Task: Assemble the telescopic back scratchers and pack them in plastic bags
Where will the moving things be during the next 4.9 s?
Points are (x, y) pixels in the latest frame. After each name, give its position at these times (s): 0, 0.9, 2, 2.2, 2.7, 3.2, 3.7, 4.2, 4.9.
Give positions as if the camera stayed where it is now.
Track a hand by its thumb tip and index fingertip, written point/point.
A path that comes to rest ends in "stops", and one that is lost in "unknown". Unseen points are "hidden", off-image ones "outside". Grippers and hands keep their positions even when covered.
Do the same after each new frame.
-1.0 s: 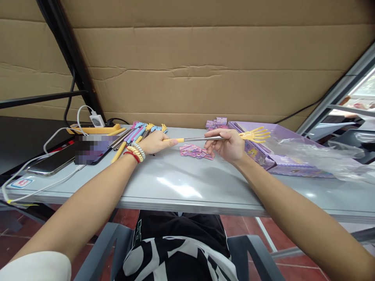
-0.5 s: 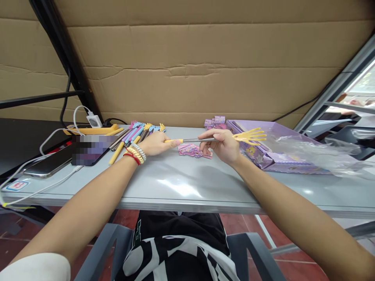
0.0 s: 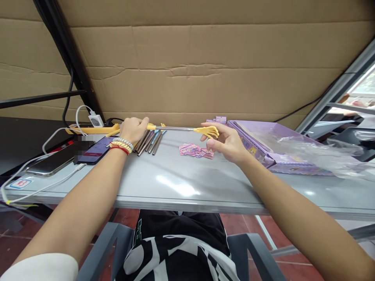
yellow telescopic back scratcher: (169, 128) (176, 139) (179, 138) (178, 143) (182, 144) (184, 144) (186, 144) (182, 143) (180, 147)
left hand: (147, 119)/(144, 133) (157, 126)/(149, 133) (163, 126)/(156, 138) (165, 131)/(151, 139) (175, 144)/(153, 146) (180, 144)/(157, 148) (184, 145)/(171, 151) (179, 143)/(177, 147) (177, 150)/(173, 151)
right hand: (204, 140)/(199, 128) (195, 147)/(189, 145) (198, 152)/(187, 144) (198, 156)/(185, 146) (200, 150)/(190, 149) (200, 150)/(190, 148) (202, 143)/(202, 143) (204, 140)/(206, 140) (202, 146)/(204, 148)

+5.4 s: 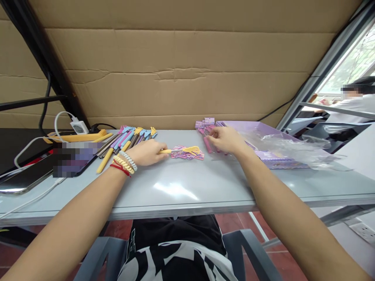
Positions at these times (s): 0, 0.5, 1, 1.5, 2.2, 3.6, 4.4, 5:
yellow telescopic back scratcher: (171, 151) (172, 153) (172, 154) (164, 135) (163, 123) (194, 147) (202, 134) (200, 133)
clear plastic sleeve bag: hidden hidden hidden (231, 107) (179, 159) (173, 157) (154, 132) (144, 104)
left hand: (168, 154)/(164, 156) (169, 156)/(165, 158) (170, 156)/(165, 158) (163, 138)/(158, 142) (162, 130)/(161, 130) (161, 161)/(173, 145) (182, 156)/(167, 166) (178, 138)/(171, 148)
right hand: (209, 138)/(211, 142) (265, 127)/(263, 123) (267, 141)/(258, 137) (230, 118)/(225, 120) (190, 158)/(188, 156) (183, 154)/(197, 155) (186, 145)/(201, 140) (186, 145)/(201, 143)

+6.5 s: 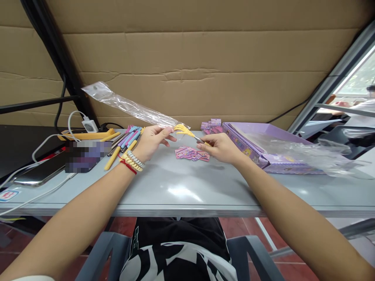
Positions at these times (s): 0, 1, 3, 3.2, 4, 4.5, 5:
yellow telescopic back scratcher: (200, 140) (199, 138) (189, 144) (188, 144) (174, 130) (170, 129) (168, 129)
clear plastic sleeve bag: (132, 108) (143, 116) (141, 107) (142, 110) (130, 109) (137, 115) (153, 123)
left hand: (175, 128)/(175, 133) (177, 130)/(176, 139) (181, 132)/(180, 137) (178, 129)/(176, 135) (160, 114)/(156, 120) (161, 115)/(157, 120) (169, 121)/(165, 127)
right hand: (197, 146)/(206, 151) (197, 141)/(205, 149) (197, 137)/(189, 134) (190, 142)/(189, 133) (199, 148)/(202, 141) (195, 150)/(199, 141) (196, 152)/(200, 141)

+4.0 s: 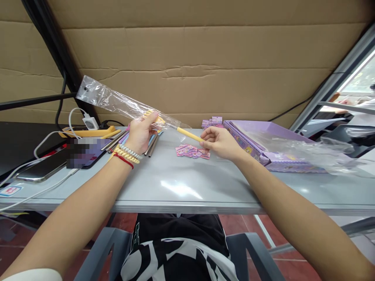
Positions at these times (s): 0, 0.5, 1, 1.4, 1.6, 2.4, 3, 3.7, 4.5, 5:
yellow telescopic back scratcher: (175, 127) (171, 126) (169, 126) (167, 128) (167, 133) (167, 134) (166, 131) (166, 130) (164, 127) (164, 127)
clear plastic sleeve bag: (130, 106) (137, 112) (154, 120) (152, 119) (154, 116) (156, 120) stops
left hand: (161, 111)/(156, 117) (161, 112)/(158, 118) (170, 118)/(165, 125) (172, 120)/(169, 128) (178, 125)/(175, 132) (177, 125)/(174, 133) (180, 127)/(177, 135) (181, 131)/(178, 137) (180, 128)/(177, 135) (180, 126)/(177, 133)
right hand: (200, 146)/(203, 139) (196, 147)/(200, 138) (196, 150)/(201, 139) (191, 156)/(198, 141) (190, 153)/(197, 140) (187, 162)/(182, 142) (189, 157)/(184, 145) (188, 155)/(187, 147) stops

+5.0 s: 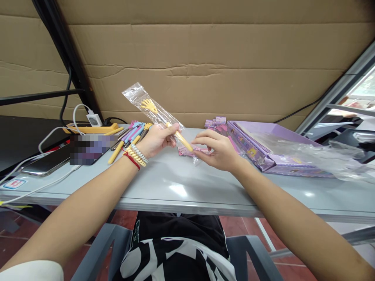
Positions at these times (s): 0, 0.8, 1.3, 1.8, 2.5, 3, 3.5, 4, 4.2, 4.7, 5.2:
yellow telescopic back scratcher: (168, 125) (168, 124) (167, 124) (166, 124) (167, 125) (166, 124) (169, 125) (175, 130) (175, 127) (186, 117) (184, 120)
clear plastic sleeve bag: (162, 119) (162, 120) (162, 120) (160, 118) (161, 119) (160, 121) (165, 122) (171, 123) (170, 123) (184, 113) (182, 116)
left hand: (184, 125)/(180, 132) (184, 125)/(181, 132) (185, 127)/(182, 134) (184, 125)/(181, 133) (184, 126)/(181, 133) (185, 127)/(180, 133) (187, 131)/(182, 137) (193, 142)/(188, 150) (191, 137)/(187, 144) (196, 137)/(189, 147) (195, 139)/(188, 147)
right hand: (193, 152)/(190, 146) (194, 149)/(191, 145) (197, 146)/(193, 140) (193, 151)/(192, 142) (195, 148)/(192, 143) (199, 144)/(194, 143) (198, 151)/(193, 134) (188, 161)/(199, 163) (188, 156)/(196, 161) (189, 145)/(194, 152) (185, 147)/(189, 155)

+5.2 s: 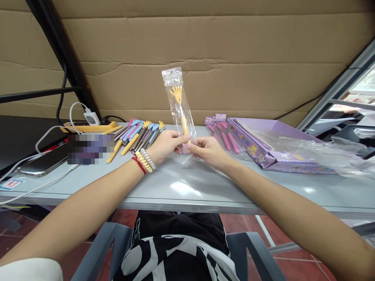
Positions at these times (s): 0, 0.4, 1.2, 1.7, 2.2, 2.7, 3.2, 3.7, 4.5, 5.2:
yellow telescopic back scratcher: (183, 117) (180, 121) (183, 122) (183, 121) (186, 120) (175, 120) (185, 146) (184, 147) (180, 144) (180, 145)
clear plastic sleeve bag: (181, 113) (179, 117) (182, 115) (182, 115) (185, 112) (175, 115) (189, 140) (187, 143) (183, 141) (182, 141)
left hand: (195, 137)/(188, 145) (189, 135)/(181, 143) (193, 141)/(181, 146) (194, 141)/(186, 145) (195, 151)/(189, 146) (181, 146)/(173, 144) (171, 169)/(172, 165) (174, 169)/(169, 164) (171, 166)/(166, 161) (173, 166)/(166, 161)
right hand: (185, 145)/(189, 153) (191, 140)/(198, 151) (186, 160)/(187, 160) (187, 148)/(194, 154) (186, 148)/(194, 155) (206, 137)/(211, 142) (205, 148)/(208, 151) (205, 149)/(207, 151) (190, 146)/(187, 141) (193, 149)/(190, 145)

